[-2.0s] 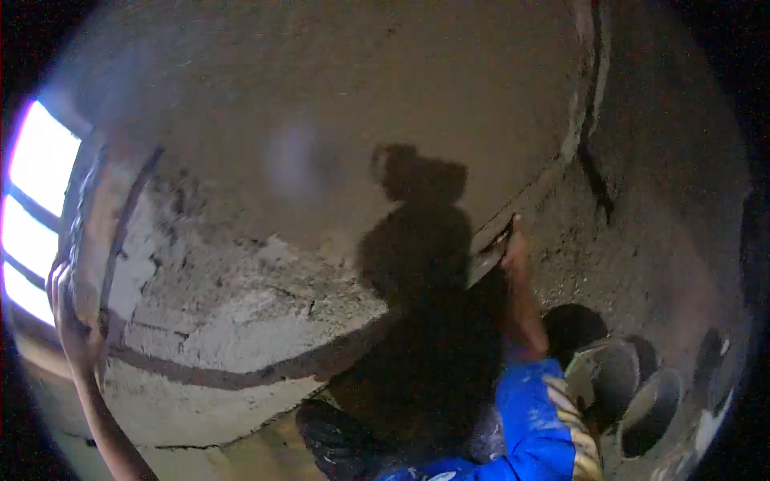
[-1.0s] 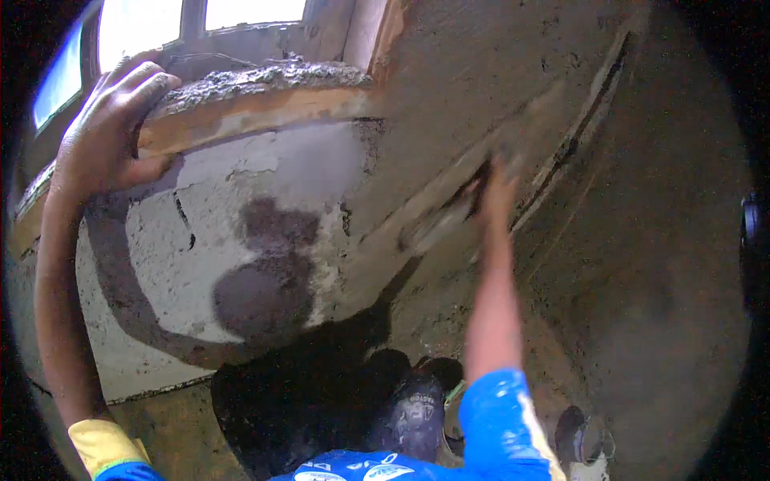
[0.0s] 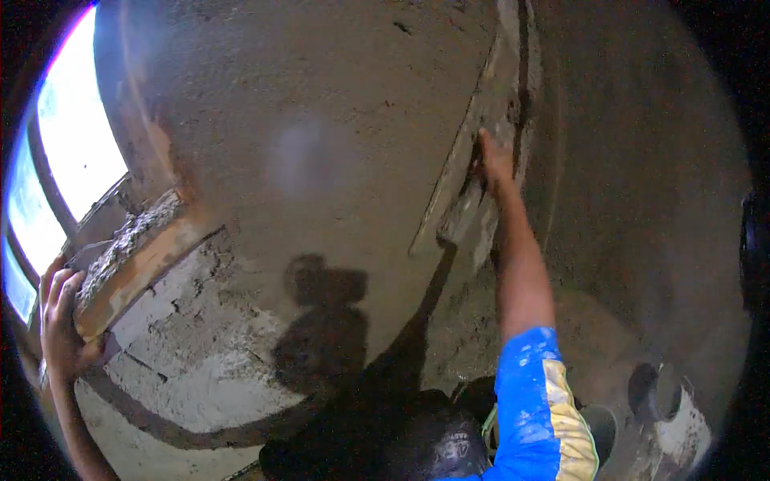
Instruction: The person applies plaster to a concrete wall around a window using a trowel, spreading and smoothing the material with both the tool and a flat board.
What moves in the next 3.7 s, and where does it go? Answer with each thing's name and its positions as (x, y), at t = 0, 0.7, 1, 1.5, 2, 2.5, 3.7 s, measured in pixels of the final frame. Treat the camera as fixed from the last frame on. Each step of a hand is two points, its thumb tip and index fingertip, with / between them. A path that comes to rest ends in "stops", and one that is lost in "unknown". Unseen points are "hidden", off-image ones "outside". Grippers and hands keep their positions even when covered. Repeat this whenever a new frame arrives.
long wooden plastering float: (472, 144) (450, 121) (442, 199) (308, 174) (385, 73) (356, 294) (341, 214)
right hand: (481, 131)/(492, 137) (472, 87)/(471, 104) (462, 166)/(454, 180) (304, 162)/(353, 126) (370, 3)/(424, 0) (357, 312)/(394, 294) (349, 164)/(380, 153)

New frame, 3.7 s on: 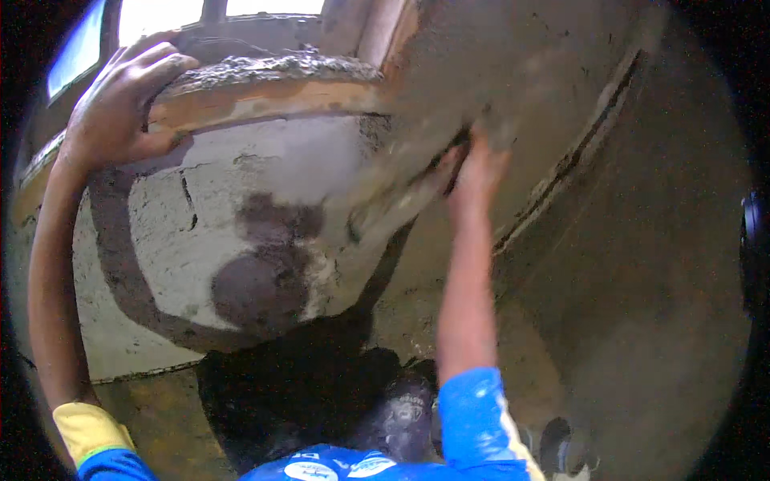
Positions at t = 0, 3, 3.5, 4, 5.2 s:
dark mortar bucket with green handle: (475, 402) (475, 402) (435, 421) (464, 418) (363, 420)
metal trowel with wooden handle: (458, 448) (458, 448) (458, 448) hidden (369, 406)
right hand: (482, 133)/(494, 138) (309, 364)/(311, 358) (454, 395)/(461, 379) (421, 423)/(431, 412) (392, 415)/(391, 409)

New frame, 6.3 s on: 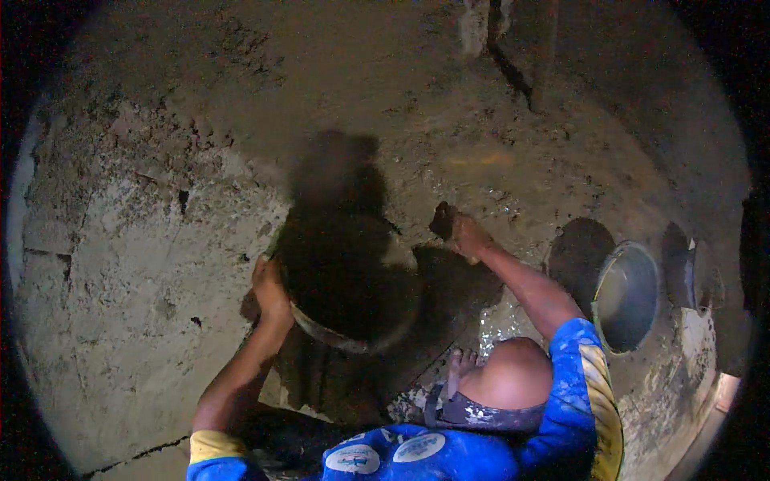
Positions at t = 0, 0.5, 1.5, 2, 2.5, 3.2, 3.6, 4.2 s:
dark mortar bucket with green handle: (346, 283) (349, 272) (347, 287) (344, 291) (344, 292) (346, 296) (343, 300) (344, 293)
metal trowel with wooden handle: (448, 219) (413, 244) (441, 206) (394, 246) (542, 155) (488, 179) (410, 226) (408, 256)
left hand: (278, 255)/(284, 248) (285, 243)/(289, 230) (268, 270)/(273, 266) (269, 271)/(280, 266) (273, 281)/(275, 282) (267, 281)/(269, 277) (263, 286)/(269, 287) (276, 270)/(283, 250)
right hand: (450, 229)/(450, 215) (428, 256)/(423, 234) (451, 216)/(441, 201) (416, 261)/(407, 237) (533, 182)/(537, 179) (486, 205)/(493, 185) (399, 230)/(404, 225) (430, 282)/(417, 254)

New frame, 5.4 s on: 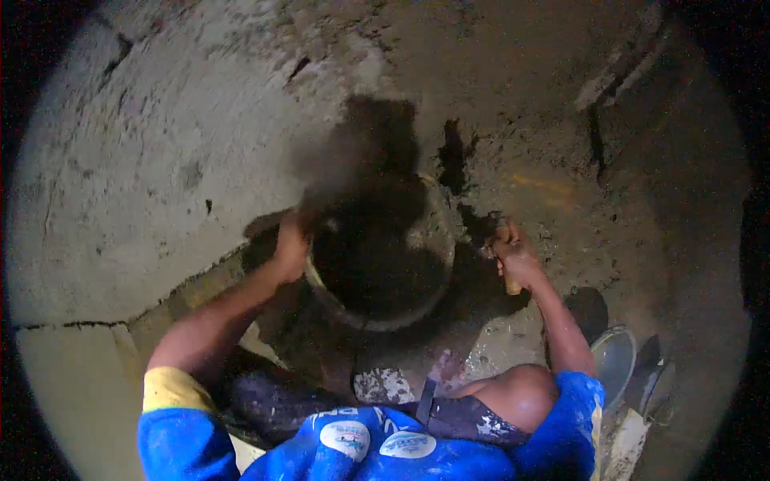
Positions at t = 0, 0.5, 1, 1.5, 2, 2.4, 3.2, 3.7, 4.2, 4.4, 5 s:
dark mortar bucket with green handle: (380, 253) (400, 259) (463, 288) (486, 257) (490, 262) (496, 275) (494, 269) (485, 264) (484, 268) (487, 277) (474, 240)
metal trowel with wooden handle: (496, 228) (456, 251) (486, 275) (503, 288) (503, 288) (514, 295) (505, 284) (481, 291) (500, 301) (540, 285) (484, 338)
left hand: (314, 211)/(329, 209) (366, 195)/(382, 192) (446, 216)/(461, 219) (475, 197)/(468, 199) (477, 195)/(480, 190) (490, 217)/(489, 215) (485, 220)/(485, 224) (465, 217)/(464, 217) (459, 239)/(452, 223) (462, 255)/(461, 242) (327, 287)/(323, 247)
right hand: (496, 245)/(498, 230) (466, 292)/(471, 280) (491, 300)/(492, 292) (610, 355)/(603, 349) (599, 334)/(587, 325) (510, 333)/(527, 311) (511, 321)/(513, 307) (491, 327)/(494, 319) (509, 338)/(515, 324) (537, 334)/(546, 326) (586, 429)/(541, 426)

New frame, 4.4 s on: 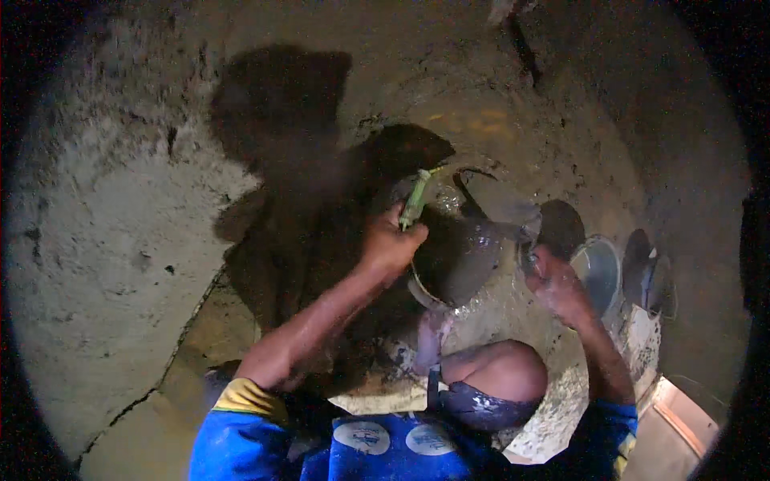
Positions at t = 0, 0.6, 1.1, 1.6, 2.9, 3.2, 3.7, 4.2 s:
dark mortar bucket with green handle: (455, 240) (390, 324) hidden hidden outside hidden hidden outside
metal trowel with wooden handle: (517, 216) (459, 343) hidden (509, 217) hidden (445, 403) hidden hidden
left hand: (421, 227)/(416, 211) (264, 430)/(246, 381) unknown
right hand: (527, 278)/(535, 264) (558, 464)/(516, 457) unknown

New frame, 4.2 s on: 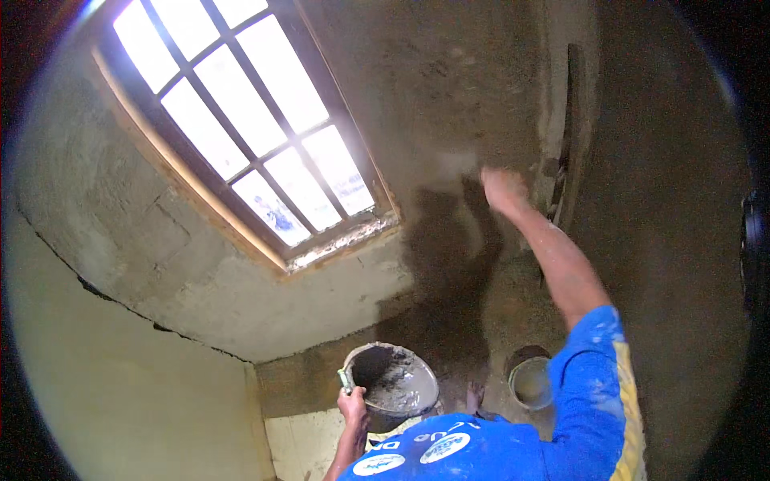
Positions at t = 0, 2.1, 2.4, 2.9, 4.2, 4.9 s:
dark mortar bucket with green handle: (391, 382) (394, 341) (391, 359) (380, 382) (388, 374) (423, 326)
metal trowel with wooden handle: (469, 166) (424, 355) (509, 95) (436, 276) (449, 282) (467, 321)
left hand: (360, 389)/(357, 391) (356, 350)/(352, 345) (359, 365)/(357, 367) (356, 385)/(351, 386) (358, 375)/(354, 378) (387, 329)/(384, 326)
right hand: (491, 183)/(494, 187) (432, 367)/(433, 375) (495, 141)/(489, 132) (479, 298)/(481, 293) (488, 305)/(486, 303) (474, 340)/(463, 340)

